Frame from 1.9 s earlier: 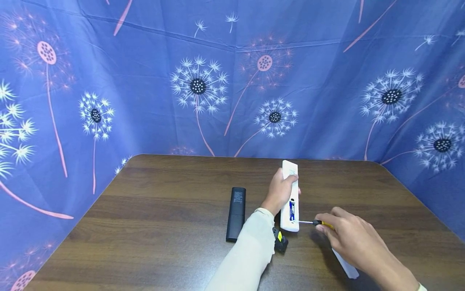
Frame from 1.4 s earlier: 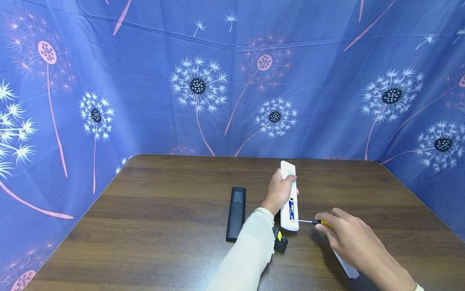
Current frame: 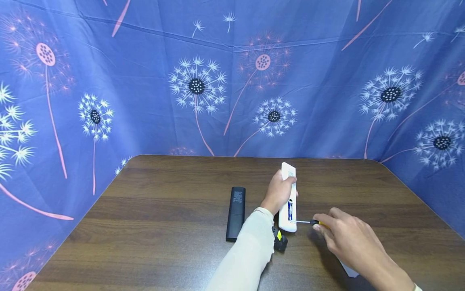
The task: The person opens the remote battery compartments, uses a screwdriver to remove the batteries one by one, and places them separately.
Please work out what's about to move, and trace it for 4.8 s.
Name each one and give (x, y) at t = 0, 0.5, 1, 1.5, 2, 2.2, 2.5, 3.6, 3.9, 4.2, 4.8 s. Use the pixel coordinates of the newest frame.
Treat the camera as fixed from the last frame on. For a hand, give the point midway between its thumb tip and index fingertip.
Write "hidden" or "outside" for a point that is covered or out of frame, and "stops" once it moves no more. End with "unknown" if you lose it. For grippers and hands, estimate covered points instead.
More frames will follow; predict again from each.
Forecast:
yellow-handled screwdriver: (320, 223) (321, 221) (326, 217) (324, 221) (322, 221) (322, 220) (321, 220) (325, 227) (324, 225) (323, 219) (319, 211)
blue and white battery: (291, 211) (290, 210) (296, 222) (296, 222) (298, 223) (300, 221) (301, 220) hidden hidden hidden hidden
right hand: (321, 226) (322, 226) (328, 222) (324, 224) (320, 223) (319, 223) (319, 224) (322, 232) (321, 229) (320, 222) (317, 213)

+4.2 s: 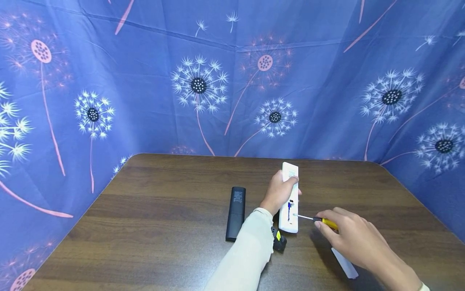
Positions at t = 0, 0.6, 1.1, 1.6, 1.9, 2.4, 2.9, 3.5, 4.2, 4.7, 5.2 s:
yellow-handled screwdriver: (323, 221) (319, 212) (318, 211) (316, 211) (315, 210) (315, 210) (313, 211) (312, 210) (312, 213) (309, 223) (309, 223)
right hand: (320, 223) (318, 214) (317, 213) (314, 212) (313, 209) (312, 210) (311, 211) (311, 212) (316, 219) (310, 224) (309, 226)

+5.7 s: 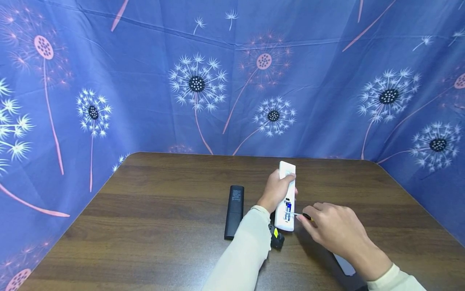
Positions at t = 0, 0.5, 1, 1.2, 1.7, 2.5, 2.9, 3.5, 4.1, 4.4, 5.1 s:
yellow-handled screwdriver: (310, 217) (315, 210) (317, 211) (318, 211) (324, 215) (329, 221) (329, 222) (334, 220) (340, 214) (342, 211) (349, 217)
blue and white battery: (288, 211) (288, 212) (288, 210) (289, 211) (291, 213) (303, 251) stops
right hand: (308, 217) (314, 210) (316, 211) (317, 212) (322, 217) (325, 224) (326, 225) (330, 222) (335, 215) (337, 213) (345, 214)

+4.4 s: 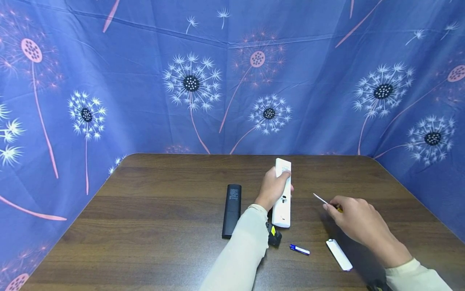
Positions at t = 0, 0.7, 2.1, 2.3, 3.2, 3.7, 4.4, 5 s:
white remote control: (283, 193) (283, 193) (284, 192) (284, 192) (289, 196) (292, 197) (293, 200) (299, 202)
yellow-handled screwdriver: (337, 208) (344, 213) (341, 222) (341, 222) (350, 228) stops
left hand: (293, 173) (294, 173) (295, 169) (295, 169) (296, 172) (296, 174) (298, 181) (299, 186)
right hand: (333, 209) (341, 210) (345, 220) (345, 217) (328, 209) (321, 211) stops

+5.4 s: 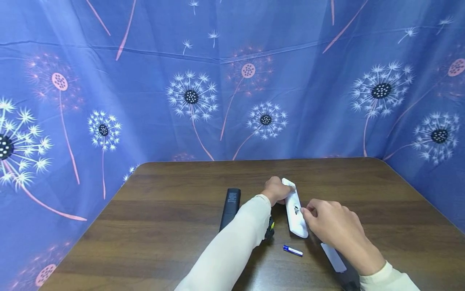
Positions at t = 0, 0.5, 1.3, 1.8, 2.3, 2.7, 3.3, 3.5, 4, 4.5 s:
left hand: (296, 192) (289, 192) (276, 191) (257, 193) (233, 199) (231, 207) (236, 212) (237, 212) (235, 213) (239, 209)
right hand: (311, 212) (307, 215) (300, 216) (284, 214) (266, 213) (260, 215) stops

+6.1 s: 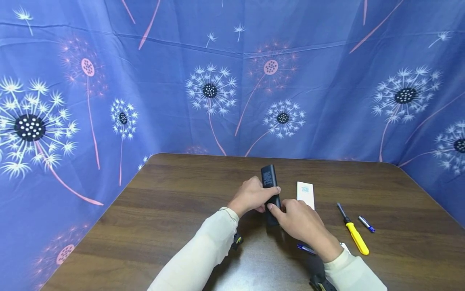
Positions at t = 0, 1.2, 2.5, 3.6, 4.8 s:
black remote control: (272, 195) (274, 189) (271, 187) (268, 186) (270, 190)
left hand: (277, 193) (270, 170) (269, 158) stops
right hand: (281, 215) (281, 201) (278, 198) (269, 186) (270, 190)

